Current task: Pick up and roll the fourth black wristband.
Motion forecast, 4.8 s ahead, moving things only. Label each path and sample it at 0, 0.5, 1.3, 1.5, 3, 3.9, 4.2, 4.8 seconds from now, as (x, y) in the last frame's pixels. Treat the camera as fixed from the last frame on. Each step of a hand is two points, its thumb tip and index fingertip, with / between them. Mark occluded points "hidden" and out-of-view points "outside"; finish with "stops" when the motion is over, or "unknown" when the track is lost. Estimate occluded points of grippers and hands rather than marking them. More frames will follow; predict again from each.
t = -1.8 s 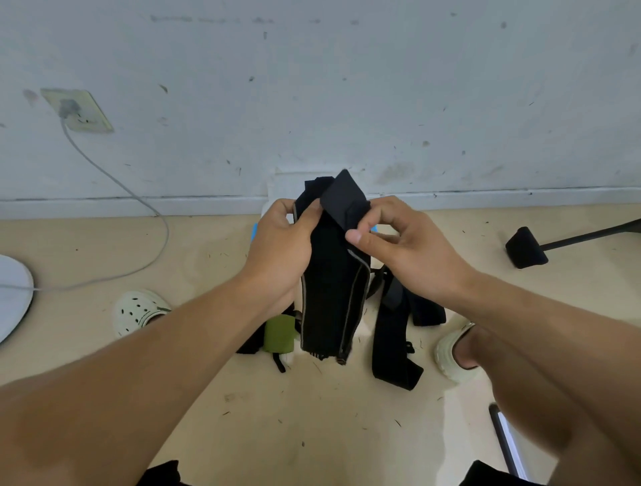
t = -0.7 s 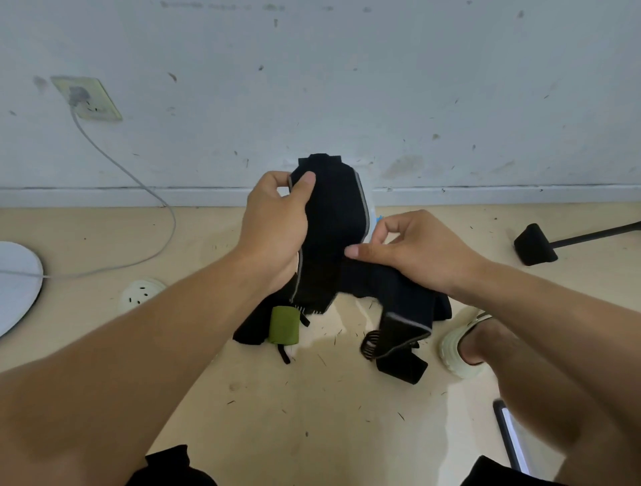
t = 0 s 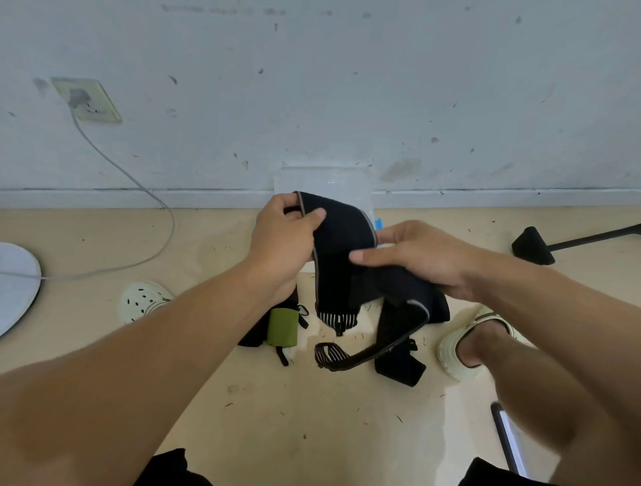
black wristband with grey trim and striped loop: (343, 256) (356, 256) (352, 253) (350, 252) (346, 261) (347, 272) (350, 271) (353, 282)
left hand: (319, 210)/(311, 198) (334, 214)/(338, 207) (320, 222)/(322, 211) (316, 222)/(290, 205) (313, 214)/(291, 188) (362, 228)/(312, 178) (364, 232)/(328, 197) (354, 232)/(316, 188)
right hand: (352, 261)/(348, 263) (369, 220)/(364, 236) (363, 239)/(364, 254) (368, 236)/(379, 247) (362, 234)/(372, 242) (353, 249)/(370, 258) (362, 237)/(369, 247) (358, 258)/(358, 257)

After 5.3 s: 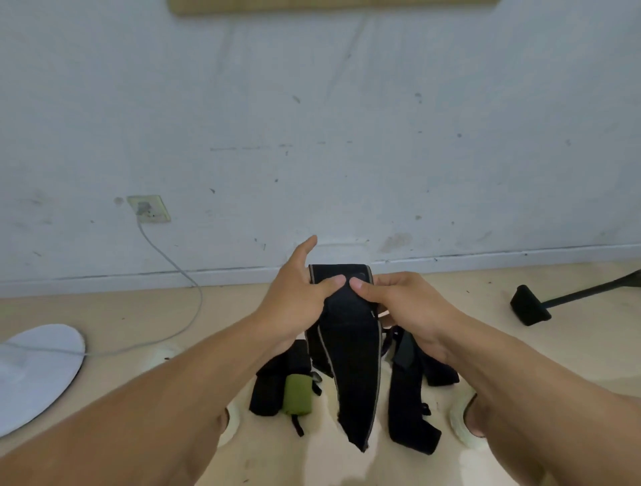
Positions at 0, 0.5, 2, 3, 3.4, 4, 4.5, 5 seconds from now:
black wristband with grey trim and striped loop: (351, 331) (346, 300) (368, 313) (390, 313) (372, 329) (359, 306) (360, 313) (353, 310)
left hand: (347, 276)/(313, 234) (339, 259)/(308, 215) (356, 311)/(352, 297) (364, 269)/(369, 298) (356, 278)/(372, 287) (359, 297)/(368, 294) (353, 305)/(354, 300) (358, 297)/(354, 294)
right hand: (352, 278)/(348, 304) (349, 252)/(361, 268) (386, 319)/(396, 310) (389, 291)/(381, 266) (360, 300)/(363, 289) (364, 296)/(374, 298) (364, 326)/(359, 302) (360, 309)/(363, 310)

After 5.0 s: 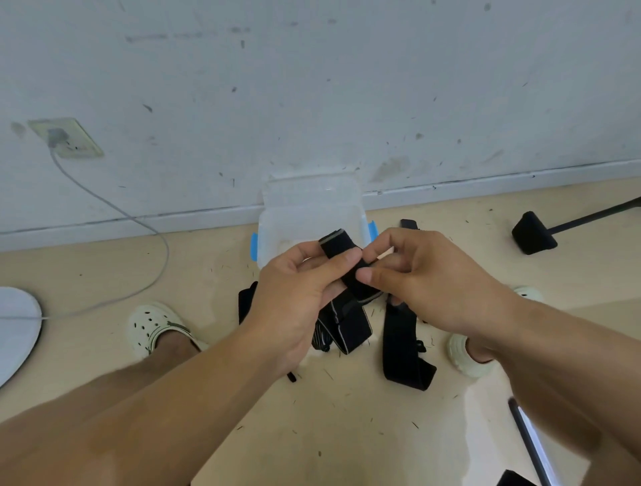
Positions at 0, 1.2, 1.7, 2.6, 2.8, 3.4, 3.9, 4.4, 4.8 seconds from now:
black wristband with grey trim and striped loop: (349, 271) (356, 273) (359, 278) (365, 280) (358, 280) (364, 270) (360, 272) (365, 276) (368, 275)
left hand: (355, 254)/(348, 247) (358, 246)/(365, 242) (342, 240)/(357, 245) (359, 240)/(369, 249) (347, 246)/(353, 238) (353, 242)/(356, 235) (352, 251)/(356, 230) (362, 249)/(356, 241) (363, 252)/(357, 241)
right hand: (358, 269)/(362, 269) (373, 255)/(363, 228) (379, 257)/(364, 234) (376, 257)/(365, 236) (365, 265)/(353, 235) (373, 248)/(371, 229) (380, 252)/(366, 229) (375, 259)/(367, 238) (377, 255)/(376, 241)

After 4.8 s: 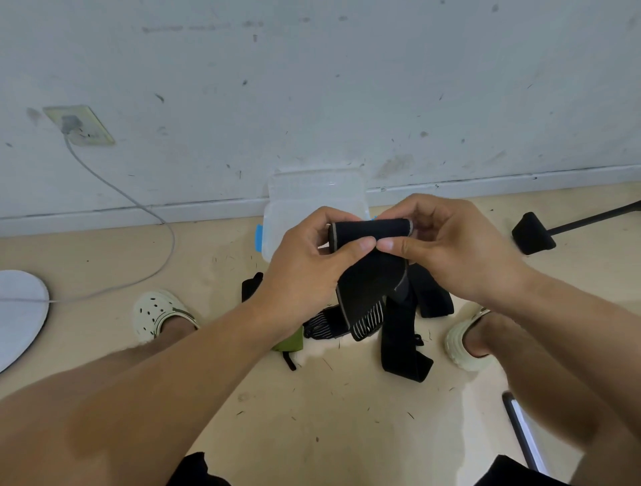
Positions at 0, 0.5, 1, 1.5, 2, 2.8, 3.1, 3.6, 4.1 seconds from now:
left hand: (368, 238)/(362, 229) (362, 228)/(360, 219) (362, 219)/(366, 224) (366, 243)/(356, 220) (362, 226)/(362, 231) (361, 240)/(360, 230) (359, 238)/(355, 230) (351, 233)/(357, 230) (362, 238)/(358, 225)
right hand: (381, 242)/(381, 229) (390, 243)/(377, 206) (380, 239)/(379, 217) (383, 244)/(370, 218) (372, 241)/(369, 224) (383, 237)/(372, 216) (376, 235)/(371, 221) (373, 245)/(374, 227) (382, 243)/(374, 210)

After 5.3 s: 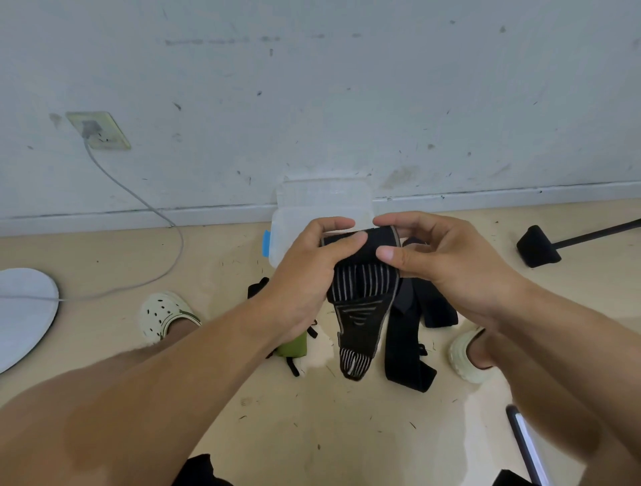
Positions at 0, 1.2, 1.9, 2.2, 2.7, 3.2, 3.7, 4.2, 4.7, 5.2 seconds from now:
left hand: (360, 237)/(356, 228) (374, 255)/(367, 225) (374, 239)/(371, 234) (374, 250)/(364, 233) (359, 234)/(372, 241) (364, 254)/(360, 239) (359, 229)/(369, 233) (354, 225)/(358, 236) (360, 241)/(353, 236) (365, 243)/(352, 240)
right hand: (378, 249)/(374, 221) (392, 234)/(377, 223) (384, 255)/(382, 216) (391, 232)/(366, 232) (376, 264)/(375, 230) (378, 236)/(391, 204) (372, 263)/(370, 223) (376, 261)/(369, 230) (368, 257)/(361, 223) (368, 259)/(363, 221)

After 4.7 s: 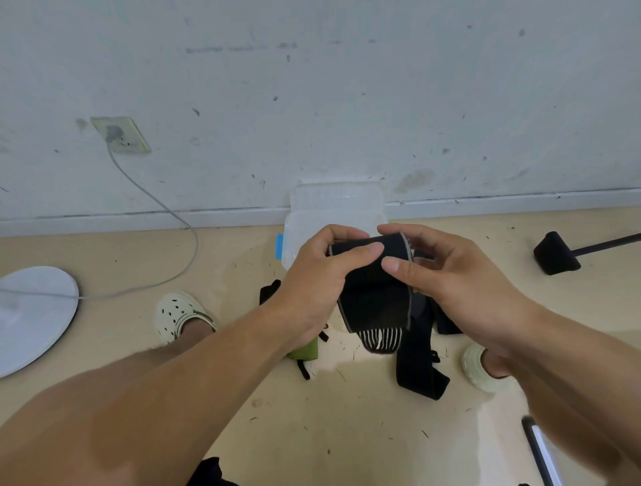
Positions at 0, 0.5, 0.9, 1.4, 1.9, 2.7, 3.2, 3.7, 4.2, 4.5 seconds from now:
black wristband with grey trim and striped loop: (374, 273) (371, 273) (376, 275) (374, 269) (374, 268) (368, 266) (363, 265) (369, 265) (359, 283) (361, 256)
left hand: (377, 245)/(369, 240) (382, 247)/(368, 244) (389, 250)/(373, 249) (382, 248)/(369, 239) (375, 249)/(364, 236) (377, 246)/(362, 233) (379, 251)/(363, 235) (364, 237)/(364, 243) (358, 250)/(366, 266) (346, 234)/(360, 249)
right hand: (385, 262)/(378, 227) (385, 264)/(380, 226) (384, 290)/(386, 242) (392, 263)/(381, 224) (384, 265)/(387, 214) (393, 251)/(384, 228) (382, 239)/(392, 208) (381, 264)/(375, 228) (367, 279)/(375, 226) (354, 266)/(349, 266)

